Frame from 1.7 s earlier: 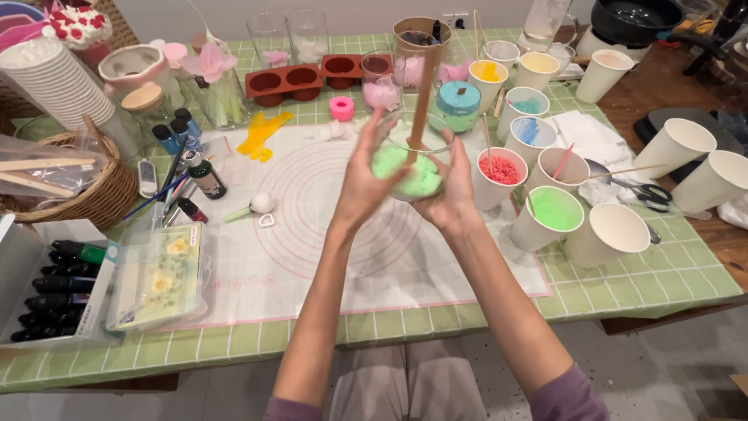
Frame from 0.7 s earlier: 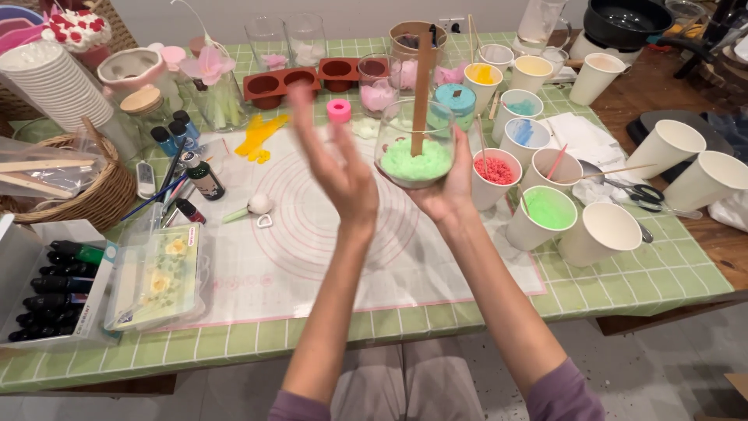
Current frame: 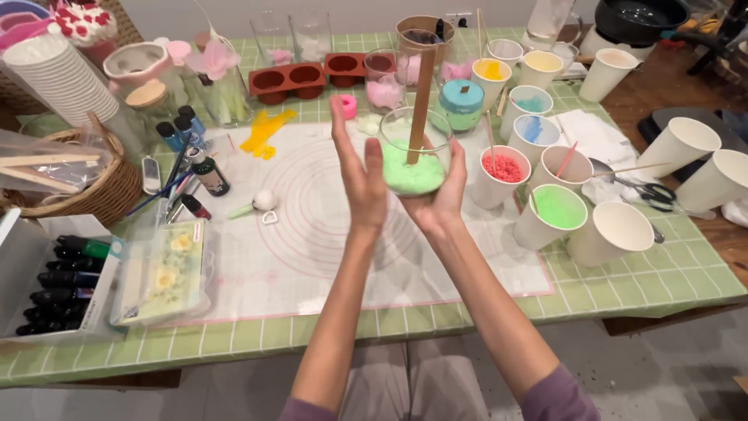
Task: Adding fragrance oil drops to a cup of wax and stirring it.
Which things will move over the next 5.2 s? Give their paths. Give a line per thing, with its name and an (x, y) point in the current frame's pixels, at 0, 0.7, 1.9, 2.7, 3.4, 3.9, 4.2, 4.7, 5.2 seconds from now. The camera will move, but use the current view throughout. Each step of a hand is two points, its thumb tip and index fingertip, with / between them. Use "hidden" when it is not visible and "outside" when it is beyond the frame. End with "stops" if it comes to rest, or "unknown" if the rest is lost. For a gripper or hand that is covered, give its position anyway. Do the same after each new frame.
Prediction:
glass of green wax with wooden wick: (414, 157) (397, 181) (394, 204) (409, 195) (398, 194) (399, 182) (412, 173) (400, 203) (409, 186)
left hand: (381, 135)/(340, 90) (409, 198)/(373, 137) (372, 176)/(384, 169) (366, 175)/(381, 164) (404, 200)/(387, 168) (381, 193)/(383, 151) (403, 206)/(380, 134) (403, 225)/(416, 141) (351, 169)/(336, 123)
right hand: (457, 137)/(412, 120) (444, 155)/(402, 151) (385, 235)/(409, 174) (394, 223)/(433, 170) (450, 190)/(441, 169) (447, 179)/(401, 177) (456, 174)/(413, 162) (432, 173)/(383, 169) (439, 165)/(402, 153)

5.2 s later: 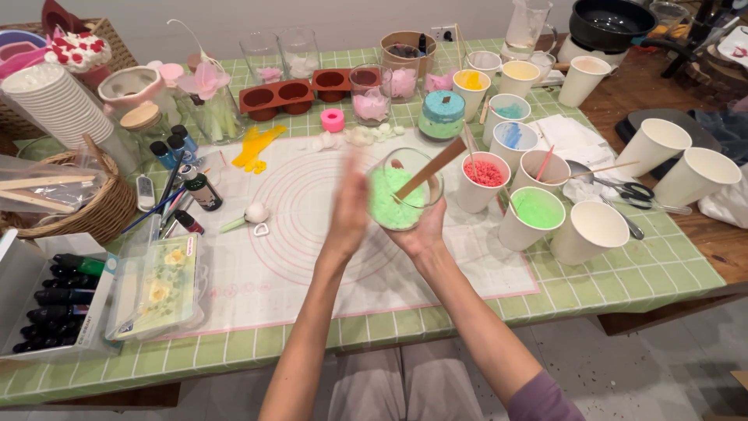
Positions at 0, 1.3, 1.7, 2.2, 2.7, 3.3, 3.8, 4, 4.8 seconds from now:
glass of green wax with wooden wick: (402, 192) (388, 211) stops
white paper cup: (589, 232) (589, 232) (589, 232) (589, 232) (593, 235) (570, 279) (456, 242) (454, 239) (469, 262)
left hand: (344, 176)/(330, 133) (407, 228)/(369, 182) (524, 347)/(537, 314) (670, 329)/(696, 336) (525, 257)/(518, 246) (481, 245)/(479, 235) (398, 231)/(399, 230) (424, 252)/(415, 223) (474, 283)/(466, 227)
right hand: (431, 171)/(395, 161) (478, 200)/(446, 186) (534, 266)/(499, 245) outside/(726, 287) (563, 257)/(605, 223) (536, 302)/(568, 261) (439, 271)/(462, 235) (453, 285)/(481, 231) (501, 282)/(508, 252)

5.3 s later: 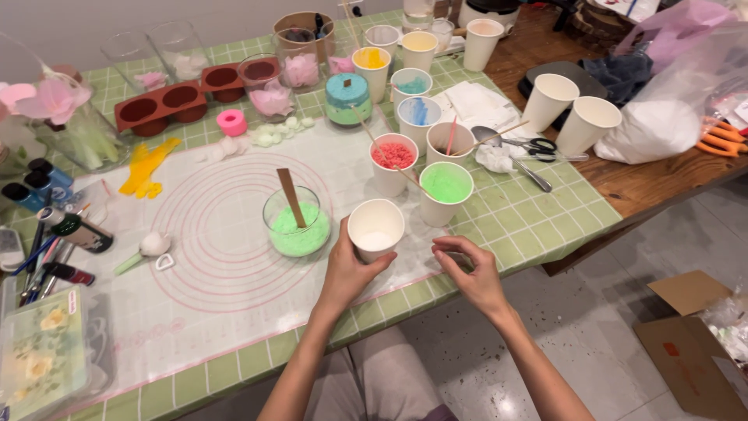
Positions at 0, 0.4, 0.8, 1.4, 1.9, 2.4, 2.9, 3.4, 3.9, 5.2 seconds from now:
white paper cup: (376, 230) (375, 228) (382, 224) (381, 229) (392, 238) (389, 236) (387, 233) (390, 235) (380, 228) (380, 228)
clear zip bag of white wax granules: (652, 120) (652, 120) (683, 123) (671, 132) (674, 140) (676, 114) (659, 120) stops
left hand: (395, 255)/(366, 215) (395, 258)/(368, 214) (401, 253)/(372, 211) (400, 259)/(371, 216) (393, 257)/(376, 212) (397, 259)/(373, 211) (397, 257)/(371, 210) (396, 258)/(373, 211) (281, 276)/(268, 251) (423, 158)/(420, 127)
right hand: (438, 255)/(435, 241) (584, 179)/(579, 178) (731, 47)/outside outside/(745, 102) outside (691, 98)/(690, 102) (695, 106)/(742, 101) (607, 173)/(610, 172) (392, 294)/(389, 291) (710, 88)/(712, 111)

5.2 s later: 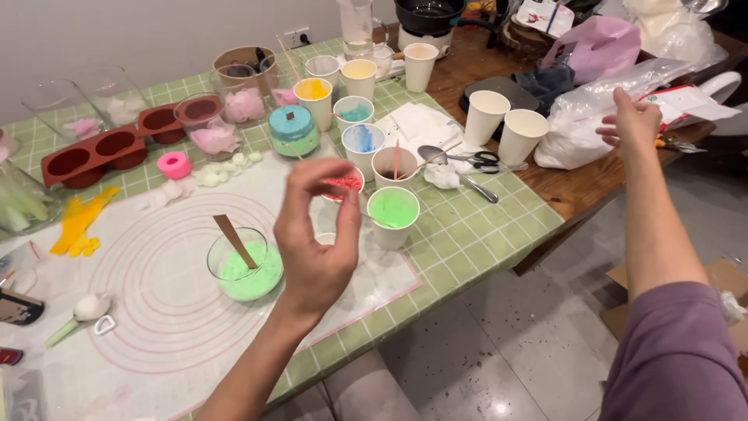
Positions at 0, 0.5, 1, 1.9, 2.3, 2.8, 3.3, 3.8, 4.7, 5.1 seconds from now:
clear zip bag of white wax granules: (584, 126) (626, 144) (565, 212) outside outside (218, 412) (182, 405) (170, 377) (182, 385) (183, 377)
left hand: (351, 193)/(341, 166) (311, 208)/(304, 188) (328, 224)/(339, 205) (146, 292)/(172, 325) (165, 312)/(181, 349) (182, 316)/(197, 359) outside/(11, 391) outside (134, 314)/(164, 345) (160, 280)/(179, 311)
right hand: (620, 86)/(626, 105) (713, 73)/(704, 78) (638, 108)/(625, 123) (146, 322)/(152, 338) (174, 321)/(180, 363) (215, 309)/(223, 350) (235, 272)/(245, 306) (212, 351)/(219, 357) outside/(206, 372) outside/(190, 371)

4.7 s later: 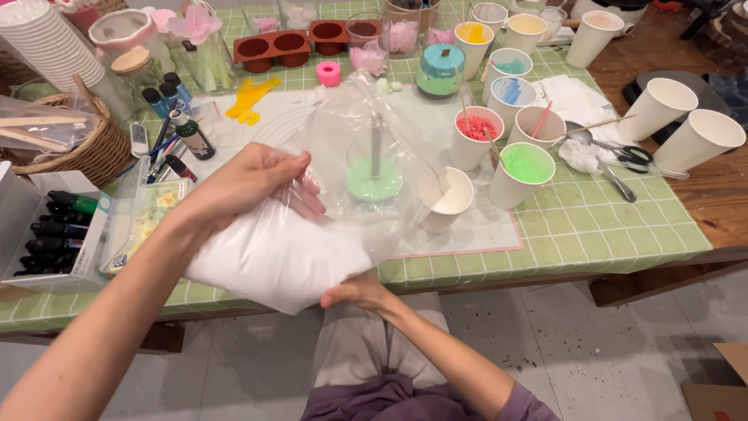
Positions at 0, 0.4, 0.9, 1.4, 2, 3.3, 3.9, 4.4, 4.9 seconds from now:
clear zip bag of white wax granules: (302, 240) (306, 233) (308, 222) (310, 209) (313, 205) (314, 207) (315, 206) (319, 210) (331, 233)
left hand: (306, 158)/(313, 195) (331, 140)/(330, 174) (348, 117)/(343, 155) (361, 108)/(352, 147) (371, 104)/(359, 144) (379, 106)/(365, 144) (381, 106)/(367, 145) (379, 116)/(367, 152) (346, 157)/(350, 189)
right hand: (323, 302)/(314, 243) (317, 278)/(307, 234) (323, 244)/(303, 220) (325, 236)/(304, 212) (328, 230)/(302, 210) (324, 231)/(298, 210) (325, 230)/(301, 206) (327, 237)/(306, 211) (341, 264)/(330, 235)

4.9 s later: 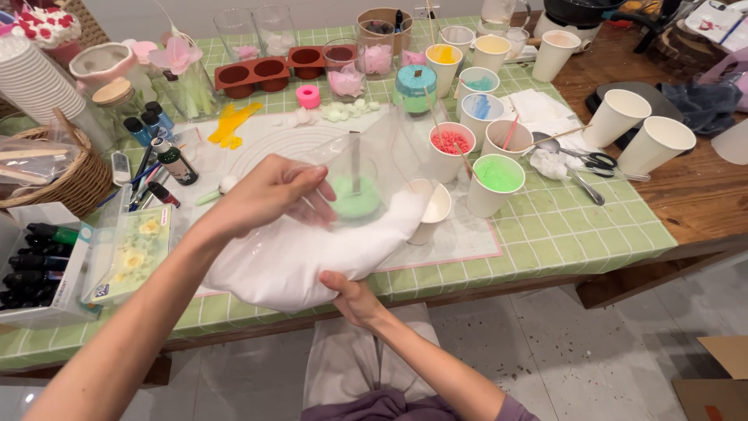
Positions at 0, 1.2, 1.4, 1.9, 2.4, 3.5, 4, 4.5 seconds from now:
clear zip bag of white wax granules: (313, 246) (323, 248) (323, 249) (322, 248) (323, 249) (314, 235) (296, 232) (298, 223)
left hand: (323, 170)/(329, 201) (315, 185)/(326, 210) (314, 183)/(324, 207) (315, 182)/(325, 207) (312, 183)/(323, 208) (258, 188)/(286, 200) (259, 223)/(274, 215) (207, 209)/(204, 202)
right hand: (325, 276)/(313, 248) (417, 225)/(381, 205) (414, 225)/(371, 209) (412, 226)/(379, 206) (423, 227)/(388, 203) (406, 188)/(366, 173) (319, 157)/(313, 117) (359, 125)/(353, 129)

